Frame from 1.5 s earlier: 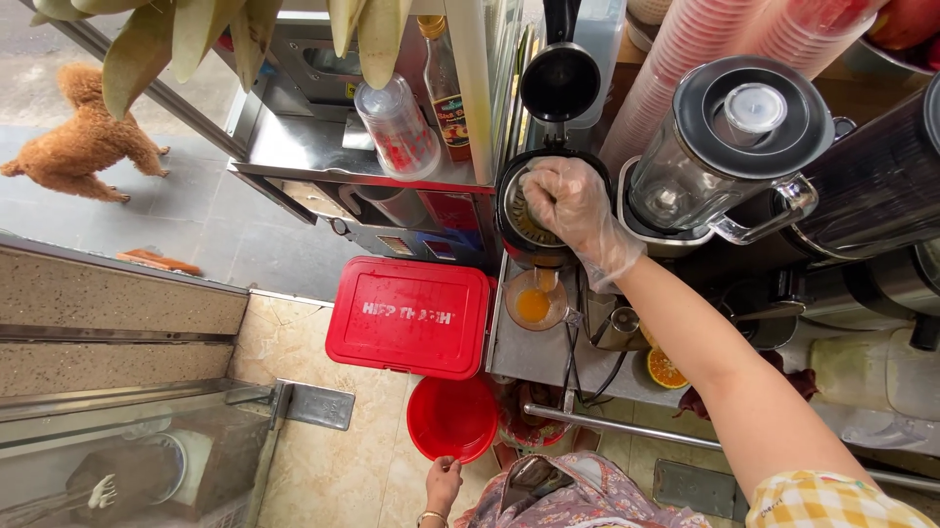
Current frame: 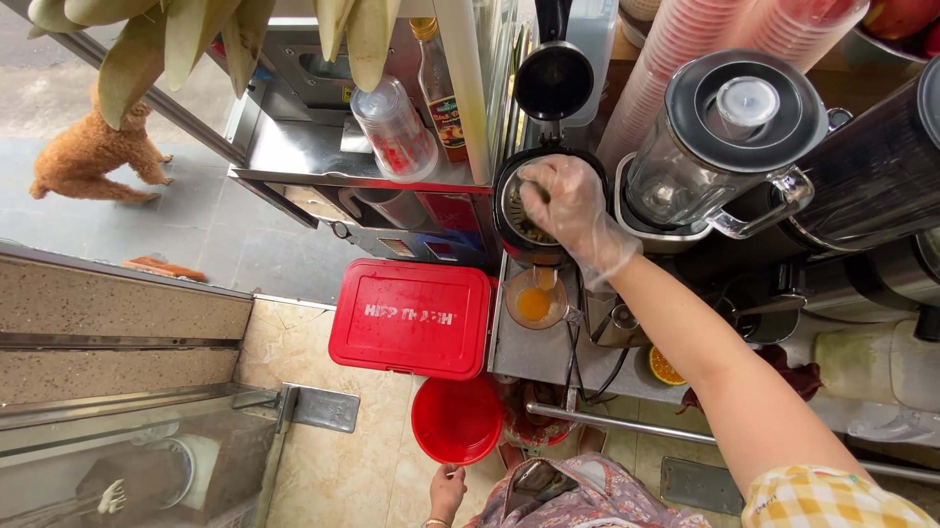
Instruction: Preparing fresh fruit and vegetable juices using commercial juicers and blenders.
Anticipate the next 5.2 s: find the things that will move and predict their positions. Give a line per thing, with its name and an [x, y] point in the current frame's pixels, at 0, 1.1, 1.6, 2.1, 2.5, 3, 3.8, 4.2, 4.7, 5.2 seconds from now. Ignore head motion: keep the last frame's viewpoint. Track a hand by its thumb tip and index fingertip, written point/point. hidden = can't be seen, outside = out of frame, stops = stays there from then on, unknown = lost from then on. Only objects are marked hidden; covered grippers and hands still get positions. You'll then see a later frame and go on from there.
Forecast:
orange half with green peel: [540, 192] [543, 190] [734, 311] [751, 458] [688, 402] stops
orange half with green peel: [665, 367] [665, 367] [665, 367] [679, 374] [646, 406] [681, 334] [539, 195] [547, 189] [548, 188] [530, 196]
left hand: [463, 462]/[459, 462] [461, 461]/[457, 463] [536, 403]/[535, 383] [660, 381]/[694, 346] [637, 430]/[653, 366] [536, 397]/[498, 349] [463, 466]/[450, 463] [465, 446]/[456, 443] [467, 460]/[459, 457] [466, 464]/[460, 462]
right hand: [521, 174]/[528, 181] [523, 185]/[529, 193] [716, 297]/[700, 257] [755, 451]/[747, 430] [709, 398]/[677, 396] [711, 310]/[647, 285] [515, 199]/[540, 178] [524, 194]/[538, 187] [527, 183]/[541, 192] [513, 189]/[531, 187]

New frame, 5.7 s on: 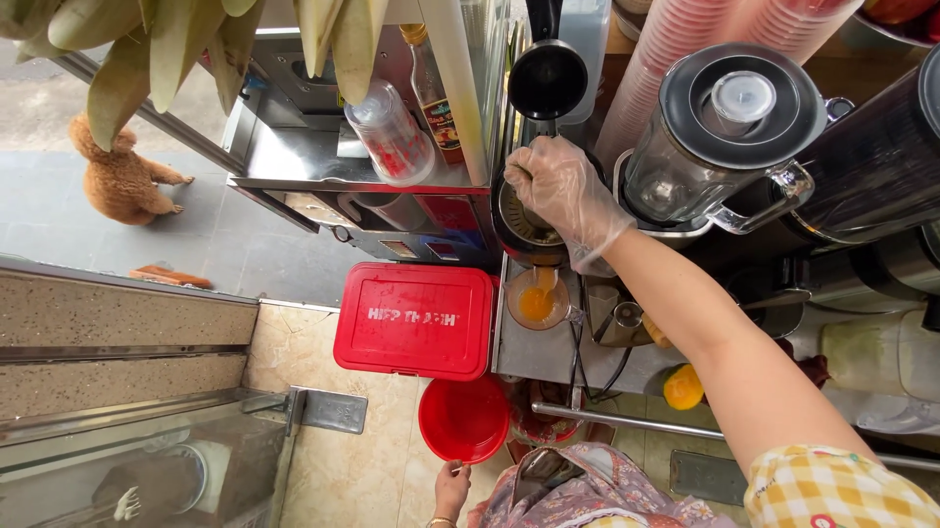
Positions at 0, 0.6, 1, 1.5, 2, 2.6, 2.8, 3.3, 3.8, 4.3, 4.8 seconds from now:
orange half with green peel: [529, 179] [527, 180] [541, 188] [526, 191] [526, 180] [528, 185] [538, 182] [545, 175] [538, 197] [543, 183] [538, 185]
right hand: [513, 170]/[513, 167] [511, 178]/[515, 160] [517, 183]/[526, 180] [504, 180]/[521, 186] [504, 179]/[520, 177] [508, 183]/[520, 179] [525, 187]/[535, 173] [526, 181]/[528, 177] [520, 186]/[532, 191] stops

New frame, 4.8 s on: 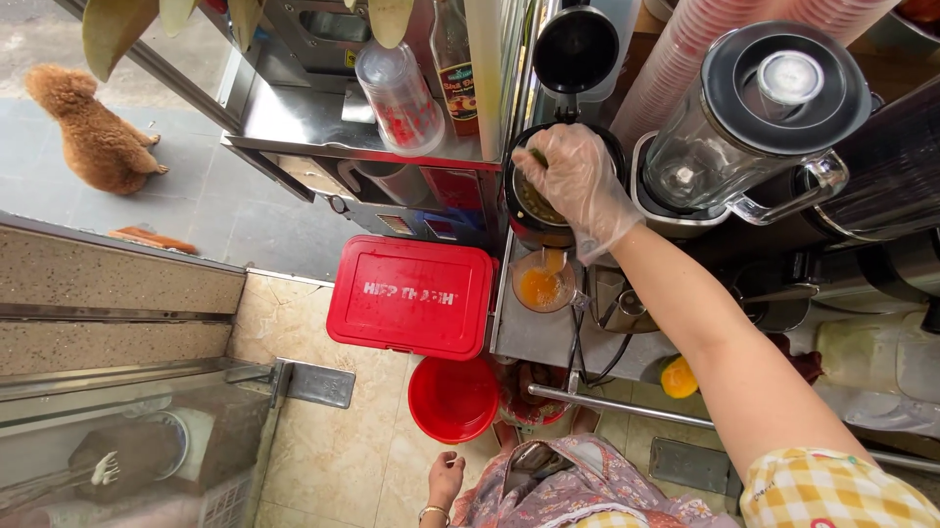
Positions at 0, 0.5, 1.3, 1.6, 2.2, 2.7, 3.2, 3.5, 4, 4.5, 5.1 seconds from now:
orange half with green peel: [539, 160] [539, 179] [539, 165] [533, 174] [524, 178] [500, 193] [514, 173] [523, 172] [540, 163] [541, 163] [516, 162]
left hand: [464, 455]/[454, 451] [464, 450]/[456, 446] [473, 334]/[464, 332] [502, 226]/[492, 209] [500, 195]/[496, 195] [491, 214]/[470, 199] [452, 377]/[443, 371] [460, 437]/[455, 438] [464, 428]/[457, 426] [463, 437]/[458, 436] [466, 440]/[462, 439]
right hand: [524, 161]/[532, 158] [530, 169]/[524, 169] [528, 153]/[549, 179] [518, 170]/[521, 158] [501, 178]/[500, 165] [485, 190]/[483, 180] [504, 172]/[496, 160] [506, 162]/[509, 162] [515, 151]/[519, 160] [514, 163]/[526, 158] [498, 160]/[505, 153]

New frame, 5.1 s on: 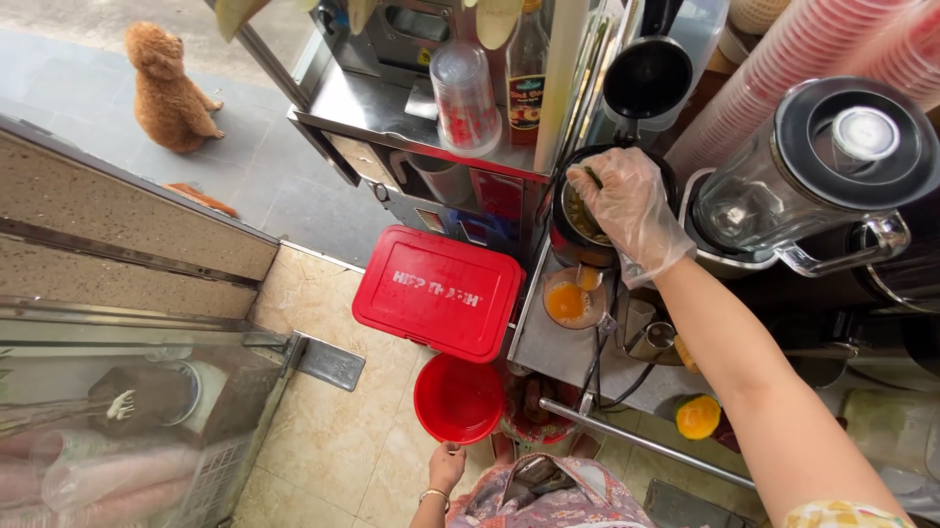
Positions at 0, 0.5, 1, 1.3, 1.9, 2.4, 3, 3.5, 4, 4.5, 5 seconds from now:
orange half with green peel: [592, 180] [572, 188] [586, 188] [583, 178] [602, 189] [612, 186] [607, 199] [601, 197] [600, 194] [640, 156] [611, 194]
left hand: [463, 447]/[458, 446] [472, 448]/[468, 449] [473, 448]/[471, 447] [471, 447]/[469, 446] [459, 449]/[455, 448] [460, 451]/[454, 449] [457, 452]/[451, 450] [456, 452]/[452, 450] [459, 453]/[454, 451] [453, 459]/[448, 458] [597, 232]/[592, 197]
right hand: [576, 175]/[583, 170] [551, 182]/[554, 179] [564, 193]/[580, 172] [553, 170]/[568, 170] [586, 173]/[590, 177] [592, 173]/[593, 181] [598, 188]/[601, 186] [593, 189]/[597, 191] [590, 188]/[596, 180] [631, 147]/[611, 158] [595, 194]/[601, 183]

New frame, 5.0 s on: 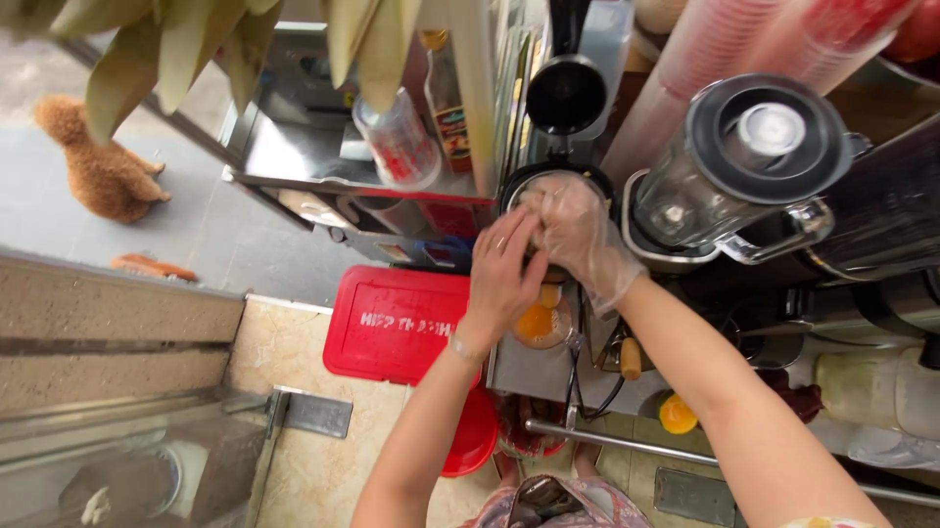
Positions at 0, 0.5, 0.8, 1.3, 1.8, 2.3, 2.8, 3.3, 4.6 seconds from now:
orange half with green peel: [677, 414] [677, 414] [677, 414] [677, 414] [677, 414] [677, 414] [677, 414] [677, 414] [658, 434]
orange half with green peel: [543, 208] hidden hidden hidden hidden hidden hidden hidden [671, 428]
left hand: [536, 251]/[525, 215] [566, 203]/[558, 163] [575, 186]/[572, 158] [553, 188]/[559, 166] [552, 185]/[560, 166] [563, 184]/[569, 176] [561, 188]/[567, 179] [536, 207]/[520, 166] [423, 467]/[419, 454]
right hand: [528, 210]/[531, 199] [531, 222]/[533, 178] [533, 223]/[530, 193] [523, 223]/[520, 199] [527, 223]/[525, 192] [530, 219]/[529, 197] [525, 219]/[522, 196] [520, 210]/[523, 192] [668, 435]/[686, 419]

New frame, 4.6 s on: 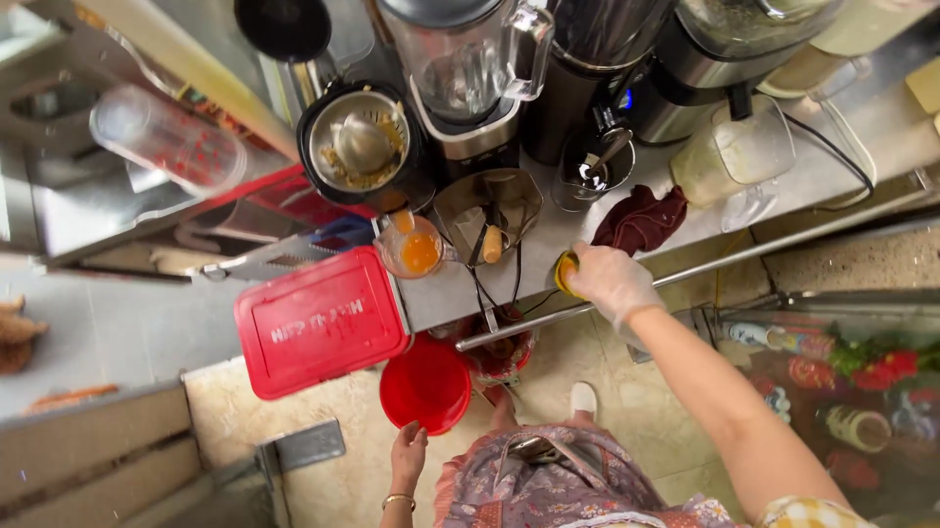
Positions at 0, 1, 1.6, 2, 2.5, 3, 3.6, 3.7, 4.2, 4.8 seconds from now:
left hand: [421, 427]/[415, 419] [626, 413]/[627, 403] [629, 398]/[632, 381] [621, 346]/[618, 325] [607, 288]/[611, 286] [590, 265]/[595, 262] [567, 235]/[565, 232] [565, 239]/[563, 236] [643, 360]/[634, 329] [548, 398]/[532, 378]
right hand: [569, 272]/[581, 251] [543, 330]/[525, 345] [584, 336]/[572, 346] [700, 300]/[644, 291] [726, 380]/[652, 323] [706, 362]/[623, 301] [722, 249]/[776, 213] [723, 243]/[777, 184] [630, 325]/[615, 305] [607, 413]/[605, 407]

